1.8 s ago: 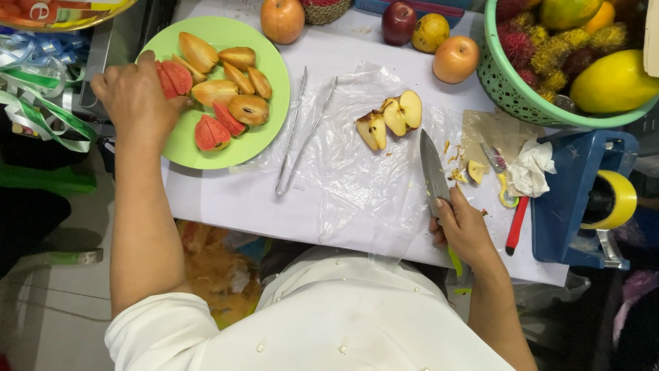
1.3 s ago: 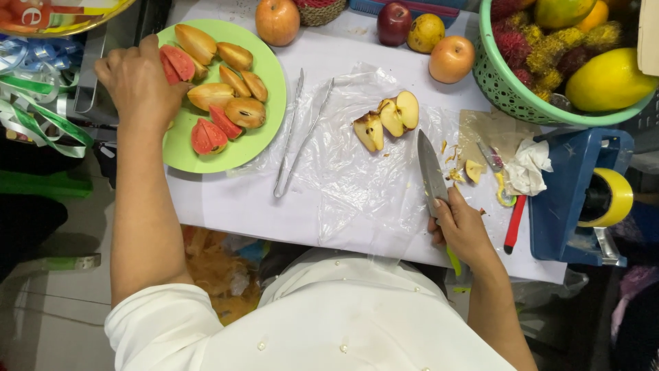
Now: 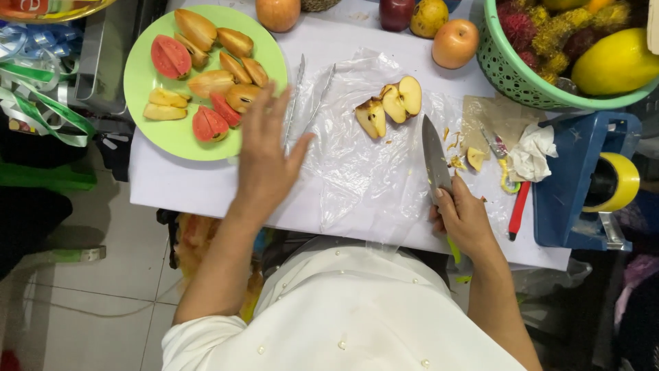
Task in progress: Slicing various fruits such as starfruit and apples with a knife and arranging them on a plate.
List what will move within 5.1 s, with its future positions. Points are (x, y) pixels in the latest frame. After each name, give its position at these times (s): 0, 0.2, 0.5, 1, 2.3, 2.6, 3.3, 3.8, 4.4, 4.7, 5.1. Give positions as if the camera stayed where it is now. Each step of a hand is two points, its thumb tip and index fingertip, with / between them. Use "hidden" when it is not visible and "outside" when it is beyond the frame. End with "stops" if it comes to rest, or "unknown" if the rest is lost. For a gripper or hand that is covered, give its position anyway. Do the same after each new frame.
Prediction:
kitchen knife with green handle: (440, 175) (444, 174) (442, 171) (422, 154) (397, 170) (397, 169) (394, 162) (394, 162) (396, 164) (415, 164) (404, 164)
apple quarter with dark core: (371, 118) (371, 118) (373, 117) (370, 117) (366, 144) (366, 143) (366, 144) (365, 146) (366, 149) (366, 144) (371, 144)
left hand: (311, 133)/(288, 87) (373, 154)/(358, 101) (385, 140)/(354, 108) (369, 135)/(361, 103) (369, 155)/(359, 141) (369, 156)/(359, 139) (369, 156)/(359, 138) (369, 156)/(360, 138) (365, 163)/(362, 137) (374, 158)/(365, 129) (365, 143)/(370, 127)
right hand: (438, 191)/(439, 203) (441, 191)/(442, 202) (441, 192)/(444, 200) (433, 176)/(434, 173) (413, 196)/(415, 196) (415, 196)/(418, 197) (409, 188)/(415, 194) (408, 186)/(413, 191) (406, 185)/(412, 191) (421, 187)/(427, 196) (406, 184)/(412, 170)

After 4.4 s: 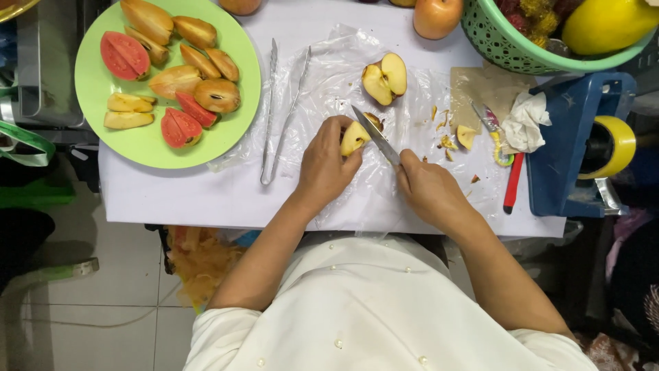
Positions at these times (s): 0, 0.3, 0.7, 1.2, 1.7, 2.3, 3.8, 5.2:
kitchen knife with green handle: (387, 149) (407, 148) (396, 149) (369, 151) (372, 156) (367, 151) (363, 133) (358, 137)
apple quarter with dark core: (354, 137) (354, 132) (359, 132) (364, 127) (363, 126) (364, 125) (363, 128) (356, 126)
left hand: (355, 151)/(349, 124) (364, 146)/(351, 115) (353, 132)/(356, 113) (357, 139)/(363, 112) (357, 134)/(367, 106) (360, 141)/(367, 108) (358, 136)/(369, 116) (363, 144)/(350, 94)
right hand: (400, 171)/(407, 176) (416, 171)/(422, 180) (400, 171)/(405, 154) (386, 172)/(386, 130) (389, 177)/(386, 131) (381, 169)/(381, 122) (381, 153)/(376, 117) (376, 160)/(374, 121)

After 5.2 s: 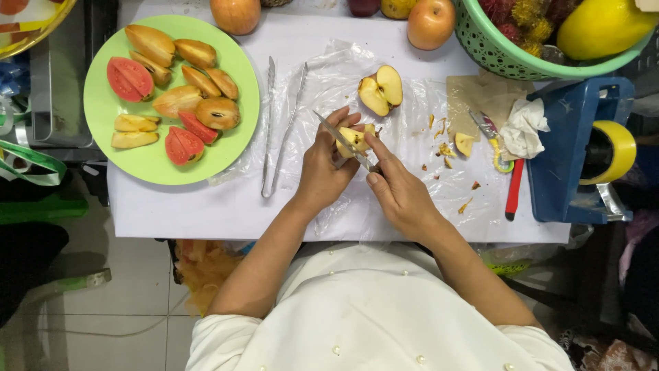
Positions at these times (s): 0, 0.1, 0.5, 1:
right hand: (374, 174)/(370, 135) (373, 174)/(370, 134) (377, 171)/(372, 129) (373, 165)/(370, 121)

